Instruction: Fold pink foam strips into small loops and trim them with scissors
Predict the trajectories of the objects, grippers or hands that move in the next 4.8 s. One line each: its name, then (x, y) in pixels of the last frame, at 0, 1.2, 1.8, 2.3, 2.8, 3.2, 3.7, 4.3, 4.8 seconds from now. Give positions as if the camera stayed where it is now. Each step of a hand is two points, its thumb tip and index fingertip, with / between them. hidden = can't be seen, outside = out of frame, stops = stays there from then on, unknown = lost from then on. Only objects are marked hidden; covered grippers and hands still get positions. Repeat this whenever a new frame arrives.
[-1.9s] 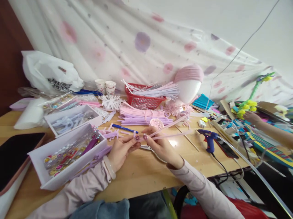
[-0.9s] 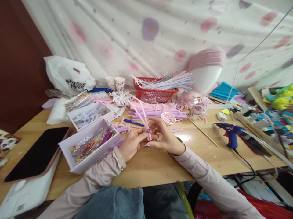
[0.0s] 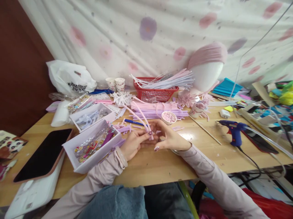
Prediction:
pair of long pink strips: (142, 119) (158, 119) (164, 118) (156, 118) (162, 119) stops
left hand: (154, 134)/(156, 134) (157, 140)/(157, 141) (157, 140)/(157, 141) (157, 139)/(157, 141) (161, 149)/(162, 142) (161, 149)/(161, 145) (160, 150)/(159, 150) (158, 148)/(157, 147) (158, 146)/(155, 146)
right hand: (153, 147)/(149, 124) (155, 125)/(154, 130) (155, 129)/(157, 129) (155, 126)/(156, 127) (153, 128)/(157, 139) (152, 129)/(157, 139) (152, 131)/(157, 143) (152, 130)/(157, 140) (152, 130)/(156, 140)

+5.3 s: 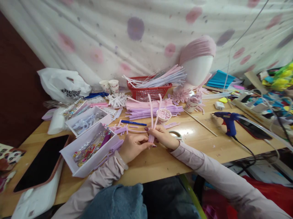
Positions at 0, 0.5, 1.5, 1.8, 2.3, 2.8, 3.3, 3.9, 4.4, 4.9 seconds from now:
right hand: (146, 129)/(152, 139) (145, 130)/(152, 141) (149, 130)/(148, 133) (149, 127)/(146, 124) (145, 132)/(146, 134) (146, 131)/(148, 134) (146, 132)/(148, 133) (147, 133)/(149, 134) (146, 135)/(148, 134) (146, 132)/(148, 135)

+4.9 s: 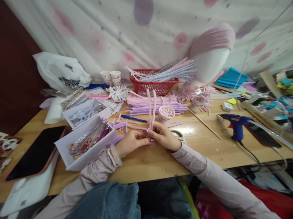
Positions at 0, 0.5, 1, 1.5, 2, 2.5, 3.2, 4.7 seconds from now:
pair of long pink strips: (152, 114) (155, 113) (143, 110) (143, 108) (143, 108) (140, 109) (151, 108) (160, 116)
white-handled scissors: (164, 138) (164, 138) (164, 138) (164, 138) (164, 138) (164, 138) (178, 141) (167, 138)
left hand: (154, 142)/(154, 142) (154, 140)/(154, 141) (147, 129)/(150, 131) (147, 130)/(150, 131) (147, 129)/(150, 129) (146, 128)/(148, 128) (150, 138)/(154, 139) (153, 144)/(154, 147)
right hand: (146, 130)/(148, 133) (150, 126)/(149, 130) (173, 142)/(168, 139) (144, 135)/(152, 134) (145, 134)/(153, 133) (156, 136)/(159, 129) (184, 149)/(186, 144) (168, 146)/(175, 138)

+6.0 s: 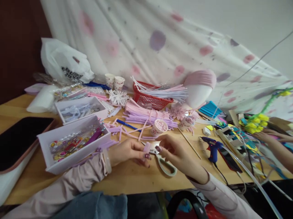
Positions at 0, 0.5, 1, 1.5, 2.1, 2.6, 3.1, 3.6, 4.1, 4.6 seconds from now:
pair of long pink strips: (143, 128) (143, 128) (143, 128) (143, 128) (143, 128) (143, 128) (136, 131) (148, 119) (145, 138) (152, 139)
short pink strip piece: (146, 150) (145, 143) (142, 140) (143, 141) (143, 140) (143, 140) (150, 164) (146, 150) stops
left hand: (151, 157)/(151, 159) (150, 149)/(150, 153) (149, 146)/(148, 147) (149, 146)/(149, 145) (148, 145)/(146, 150) (148, 145)/(147, 151) (151, 176)/(152, 177) (149, 157)/(149, 161) (146, 143)/(147, 147) (152, 161)/(153, 158)
right hand: (157, 148)/(156, 143) (154, 146)/(153, 146) (154, 143)/(154, 143) (155, 140)/(153, 141) (173, 124)/(172, 124) (169, 119)/(170, 123) (141, 128)/(142, 130) (150, 112)/(149, 117) (148, 130)/(149, 132) (147, 134)/(148, 140)

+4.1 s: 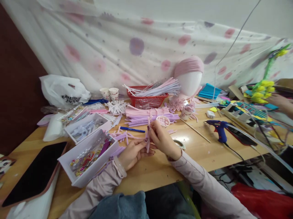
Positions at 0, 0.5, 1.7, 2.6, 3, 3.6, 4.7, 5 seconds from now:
pair of long pink strips: (148, 137) (155, 137) (157, 135) (156, 138) (156, 137) stops
left hand: (150, 141)/(152, 145) (159, 156)/(160, 154) (154, 150)/(150, 150) (154, 154)/(153, 153) (154, 154)/(154, 155) (154, 152)/(154, 154) (156, 153)/(156, 154) (156, 154)/(155, 156)
right hand: (150, 130)/(151, 131) (149, 133)/(152, 139) (148, 138)/(154, 138) (147, 141)/(153, 141) (147, 142)/(153, 142) (147, 142)/(153, 141) (146, 145)/(151, 142) (147, 141)/(149, 137)

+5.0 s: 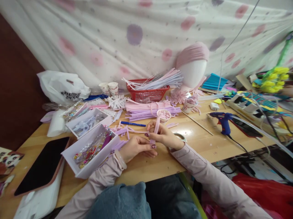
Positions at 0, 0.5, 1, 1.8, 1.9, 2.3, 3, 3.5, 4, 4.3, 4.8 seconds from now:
pair of long pink strips: (156, 129) (149, 127) (144, 125) (139, 123) (139, 123) (139, 122) (144, 121) (149, 124) (150, 128) stops
white-handled scissors: hidden hidden (166, 138) (166, 138) (166, 138) (168, 142) (189, 141) (168, 143) (160, 143) (162, 142) (164, 143)
left hand: (156, 147)/(156, 149) (151, 137)/(153, 139) (151, 134)/(154, 134) (148, 132)/(149, 132) (146, 132)/(149, 132) (146, 131)/(148, 131) (149, 134)/(151, 134) (152, 139)/(153, 139) (151, 144)/(155, 146) stops
right hand: (147, 135)/(149, 131) (147, 137)/(153, 127) (144, 144)/(148, 128) (152, 142)/(154, 133) (159, 140)/(161, 137) (182, 148)/(176, 142) (201, 151)/(189, 144) (173, 160)/(169, 139) (177, 155)/(164, 144) (168, 149)/(167, 143) (165, 149)/(169, 144)

